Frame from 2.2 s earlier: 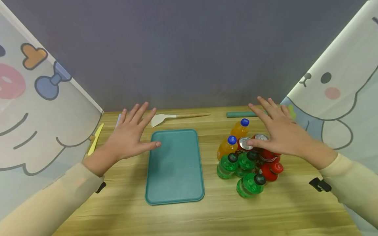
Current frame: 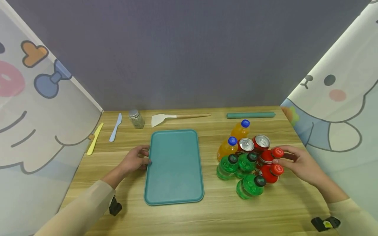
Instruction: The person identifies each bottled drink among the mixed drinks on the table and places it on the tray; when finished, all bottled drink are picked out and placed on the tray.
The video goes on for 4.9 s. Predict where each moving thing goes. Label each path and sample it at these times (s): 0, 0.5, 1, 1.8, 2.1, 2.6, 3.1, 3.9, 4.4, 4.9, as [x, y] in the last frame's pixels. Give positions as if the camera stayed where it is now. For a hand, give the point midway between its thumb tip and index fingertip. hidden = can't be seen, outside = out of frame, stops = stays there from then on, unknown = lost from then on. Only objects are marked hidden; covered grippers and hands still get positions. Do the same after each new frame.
red drink bottle with red cap: [269, 157] [273, 154] [286, 145] [260, 123] [233, 119] [192, 116] [169, 123] [158, 130] stops
right hand: [277, 159] [285, 154] [303, 140] [274, 114] [240, 108] [193, 106] [165, 114] [154, 123] stops

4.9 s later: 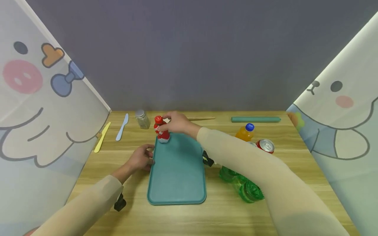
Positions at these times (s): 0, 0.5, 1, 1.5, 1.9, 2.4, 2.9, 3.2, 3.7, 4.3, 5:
red drink bottle with red cap: [272, 176] [272, 176] [272, 176] [272, 176] [272, 176] [272, 176] [272, 176] [276, 175] [275, 176] [281, 171] [297, 145]
right hand: [158, 124] [173, 122] [224, 128] [277, 152] [295, 170] [289, 179] [279, 183] [278, 183] [278, 184] [290, 178] [310, 149]

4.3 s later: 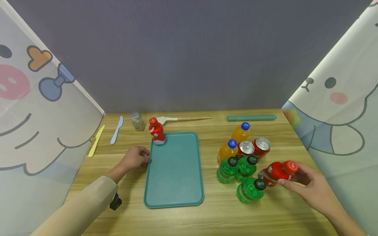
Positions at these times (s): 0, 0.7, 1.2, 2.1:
red drink bottle with red cap: [277, 174] [293, 148] [252, 124] [183, 118]
right hand: [287, 176] [306, 148] [260, 120] [183, 113]

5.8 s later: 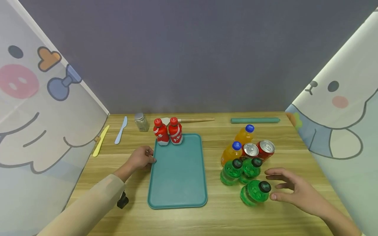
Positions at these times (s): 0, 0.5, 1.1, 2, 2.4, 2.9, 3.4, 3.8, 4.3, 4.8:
green soda bottle with black cap: [255, 193] [255, 193] [255, 193] [250, 192] [226, 188] [191, 170] [173, 158] [166, 151] [162, 149] [162, 149]
right hand: [272, 187] [263, 194] [261, 195] [257, 196] [231, 190] [190, 169] [170, 155] [162, 148] [158, 145] [160, 146]

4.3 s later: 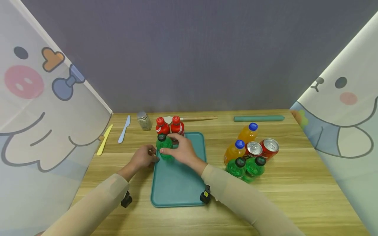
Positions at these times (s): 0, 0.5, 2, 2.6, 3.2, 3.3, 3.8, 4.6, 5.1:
green soda bottle with black cap: [254, 168] [254, 168] [254, 168] [254, 168] [254, 168] [255, 170] [256, 170] [256, 175] [258, 178]
right hand: [161, 144] [162, 145] [240, 155] [271, 167] [263, 171] [262, 171] [259, 170] [259, 176] [263, 178]

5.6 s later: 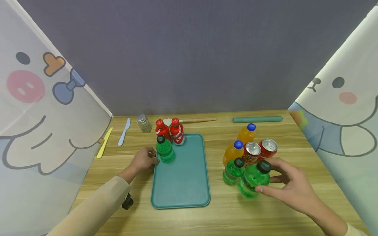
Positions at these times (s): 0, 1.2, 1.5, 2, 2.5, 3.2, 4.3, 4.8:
green soda bottle with black cap: [255, 179] [190, 155] [185, 151] [181, 147] stops
right hand: [261, 178] [187, 154] [182, 149] [177, 145] [176, 145] [182, 153] [252, 165] [247, 173]

